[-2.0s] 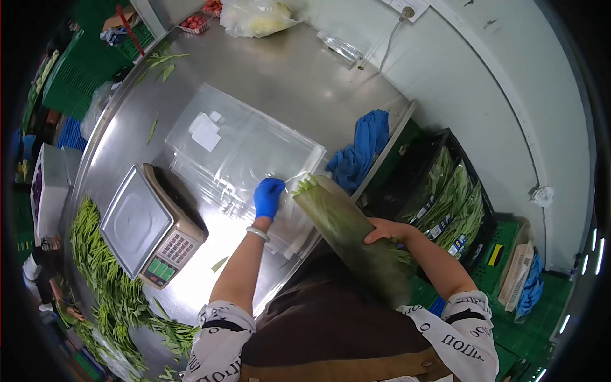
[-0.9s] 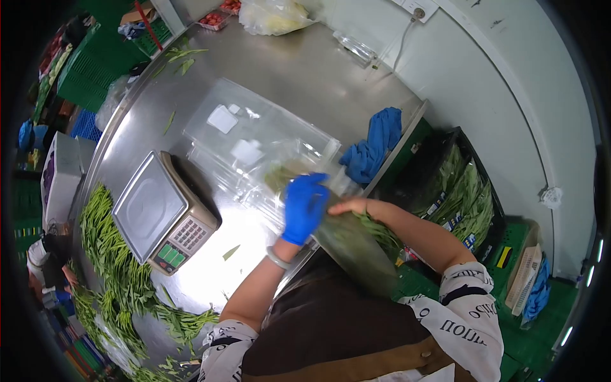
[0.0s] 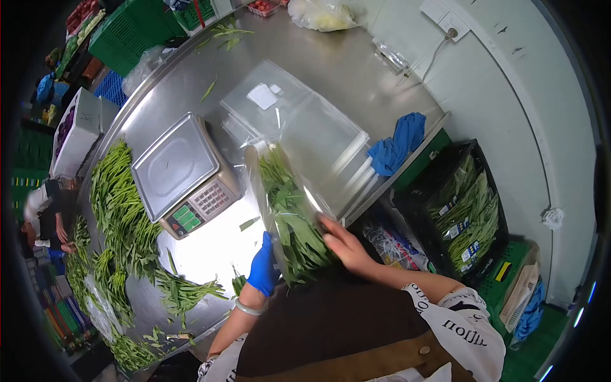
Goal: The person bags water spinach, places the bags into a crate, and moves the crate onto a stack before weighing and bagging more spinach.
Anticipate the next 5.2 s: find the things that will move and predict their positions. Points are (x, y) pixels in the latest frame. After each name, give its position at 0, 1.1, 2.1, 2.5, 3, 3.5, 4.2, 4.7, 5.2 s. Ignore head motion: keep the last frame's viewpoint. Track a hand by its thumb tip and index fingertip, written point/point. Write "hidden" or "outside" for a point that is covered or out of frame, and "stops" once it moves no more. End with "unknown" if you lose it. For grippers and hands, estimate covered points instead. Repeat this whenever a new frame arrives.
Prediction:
bunch of water spinach: (291, 218) (287, 235) (299, 242) (304, 245) (290, 194) (301, 219) stops
clear plastic bag with label: (289, 212) (291, 247) (275, 240) (310, 255) (286, 196) (308, 230) stops
tan plastic wrapping sheet: (272, 210) (289, 217) (378, 130) (393, 56) (320, 92) stops
left hand: (266, 235)/(286, 236) (232, 302)/(237, 294) (231, 280)/(250, 287) (240, 294)/(256, 295) (187, 256)/(193, 245) (309, 299)/(311, 296) (308, 295)/(314, 291) (313, 298)/(317, 295) (299, 299)/(302, 293)
right hand: (326, 235)/(321, 217) (327, 223)/(353, 235) outside (521, 224)/(525, 213) (324, 212)/(333, 207) (366, 265)/(361, 263) (323, 308)/(323, 304) (319, 308)/(319, 304) (404, 287)/(402, 280)

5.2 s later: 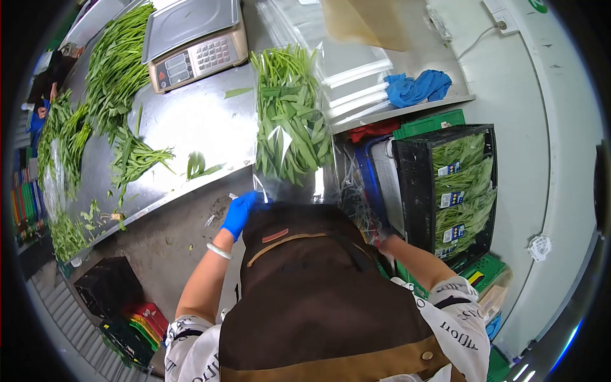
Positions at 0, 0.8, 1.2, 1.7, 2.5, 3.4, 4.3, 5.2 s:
bunch of water spinach: (290, 115) (292, 127) (284, 121) (290, 110) (454, 193) (454, 188) hidden hidden
clear plastic bag with label: (292, 126) (292, 130) (284, 123) (290, 110) (454, 193) (454, 188) hidden hidden
bunch of water spinach: (136, 158) (136, 158) (136, 158) (136, 158) (136, 158) (136, 158) (134, 157) (128, 106)
left hand: (254, 195)/(259, 192) (252, 153)/(251, 172) (254, 152)/(257, 165) (256, 127)/(253, 131) (469, 216)/(469, 204) (388, 172)/(387, 170) (152, 160)/(157, 156) (128, 87)/(132, 85)
right hand: (373, 241)/(372, 234) (333, 148)/(337, 161) (297, 167)/(310, 139) (326, 153)/(323, 137) (470, 246)/(472, 237) (458, 228)/(470, 235) (160, 155)/(159, 148) (136, 67)/(127, 66)

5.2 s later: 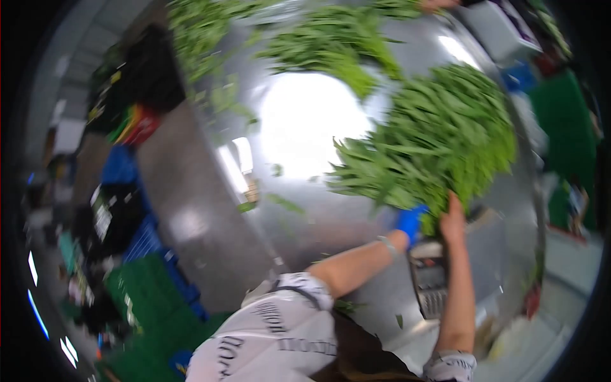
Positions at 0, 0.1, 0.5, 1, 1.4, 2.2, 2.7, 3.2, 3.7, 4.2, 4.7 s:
tan plastic wrapping sheet: (463, 343) (463, 343) (463, 343) (463, 343) (463, 343) (463, 343) (463, 343) (463, 343) (463, 343) (453, 342) (432, 349)
bunch of water spinach: (396, 181) (385, 176) (390, 167) (342, 191) (347, 198) (350, 224) (411, 242) (486, 268) (486, 266) stops
left hand: (425, 207)/(424, 202) (428, 203)/(424, 194) (423, 205)/(420, 196) (351, 231)/(352, 220) (350, 244)/(350, 228) (337, 267)/(339, 252) (398, 315)/(403, 292) (473, 288)/(474, 274) (389, 306)/(403, 294) (363, 302)/(371, 298) (479, 269)/(471, 252)
right hand: (446, 216)/(451, 192) (445, 211)/(449, 188) (426, 223)/(428, 199) (377, 243)/(388, 229) (349, 250)/(358, 233) (336, 274)/(340, 265) (388, 313)/(399, 295) (473, 298)/(469, 295) (443, 343)/(449, 347) (428, 351)/(430, 350) (478, 295)/(473, 288)

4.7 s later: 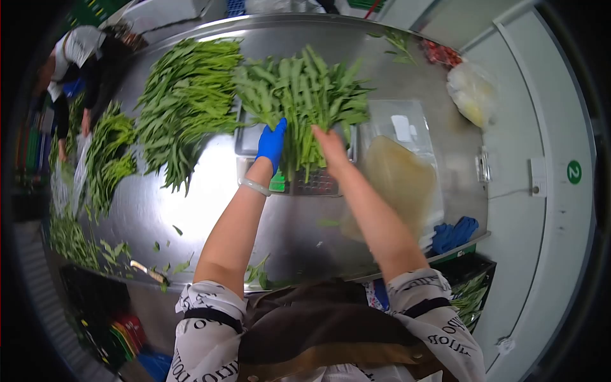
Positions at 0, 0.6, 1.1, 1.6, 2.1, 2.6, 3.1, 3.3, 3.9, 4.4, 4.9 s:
tan plastic wrapping sheet: (393, 189) (393, 189) (418, 226) (444, 213) (444, 213) (444, 213) (412, 219) (400, 220) (387, 218) (387, 218) (387, 226)
bunch of water spinach: (301, 103) (414, 168) (397, 191) (397, 187) (455, 165) (386, 200) stops
left hand: (282, 122)/(271, 123) (398, 201)/(389, 189) (359, 210)/(358, 204) (382, 213)/(373, 209) (434, 208)/(426, 194) (373, 230)/(366, 221) (350, 219)/(348, 210) (347, 219)/(344, 208) (383, 235)/(388, 215) (380, 237)/(386, 218) (345, 220)/(341, 206)
right hand: (315, 129)/(316, 131) (399, 209)/(403, 202) (418, 234)/(420, 229) (401, 219)/(397, 213) (439, 210)/(438, 200) (400, 236)/(402, 230) (422, 236)/(424, 234) (438, 205)/(440, 202) (426, 150)/(427, 153) (442, 207)/(446, 201) (429, 231)/(432, 228)

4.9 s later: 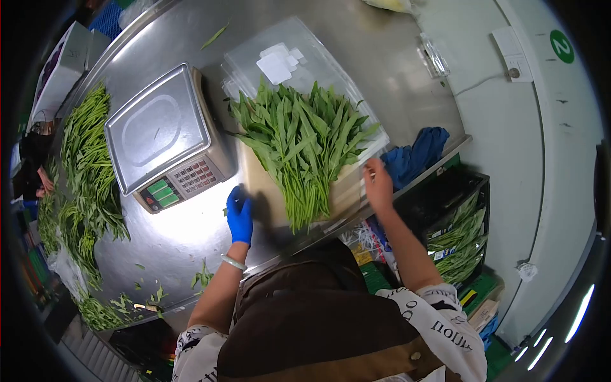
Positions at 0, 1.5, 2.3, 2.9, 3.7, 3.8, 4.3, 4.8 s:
tan plastic wrapping sheet: (301, 186) (286, 191) (341, 215) (365, 237) (336, 214) (327, 208) (277, 167) (271, 176)
bunch of water spinach: (304, 148) (304, 192) (343, 219) (371, 239) (350, 224) (343, 216) (303, 211) (302, 225)
clear plastic bag with label: hidden (300, 112) (315, 116) (324, 116) (328, 152) (329, 150) (306, 145) (295, 181)
left hand: (249, 200)/(238, 187) (270, 236)/(262, 205) (295, 198)/(294, 174) (337, 165)/(338, 163) (368, 202)/(379, 191) (361, 202)/(366, 181) (286, 205)/(300, 196) (265, 247)/(284, 240)
right hand: (363, 172)/(366, 166) (279, 231)/(284, 225) (357, 244)/(345, 214) (396, 249)/(380, 231) (369, 198)/(353, 200) (366, 197)/(349, 196) (342, 232)/(348, 196) (342, 247)/(347, 248)

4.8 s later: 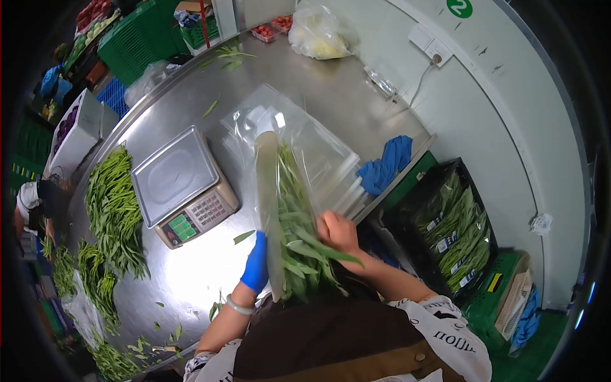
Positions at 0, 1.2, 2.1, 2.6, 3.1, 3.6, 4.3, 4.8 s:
tan plastic wrapping sheet: (272, 215) (263, 231) (311, 87) (285, 134) stops
bunch of water spinach: (298, 234) (267, 237) (269, 268) (263, 263) (297, 259) (292, 261) stops
clear plastic bag with label: (282, 191) (282, 236) (294, 254) (268, 225) (302, 262) stops
left hand: (262, 233)/(279, 235) (237, 266)/(248, 266) (232, 281)/(243, 283) (198, 268)/(211, 263) (300, 324)/(304, 326) (303, 325)/(303, 325) (296, 323)/(300, 321) (296, 323)/(299, 320)
right hand: (320, 221)/(325, 223) (262, 278)/(268, 275) (447, 190)/(451, 190) (307, 217)/(303, 209) (356, 292)/(347, 291) (298, 276)/(289, 263) (309, 332)/(310, 330) (311, 332)/(311, 330)

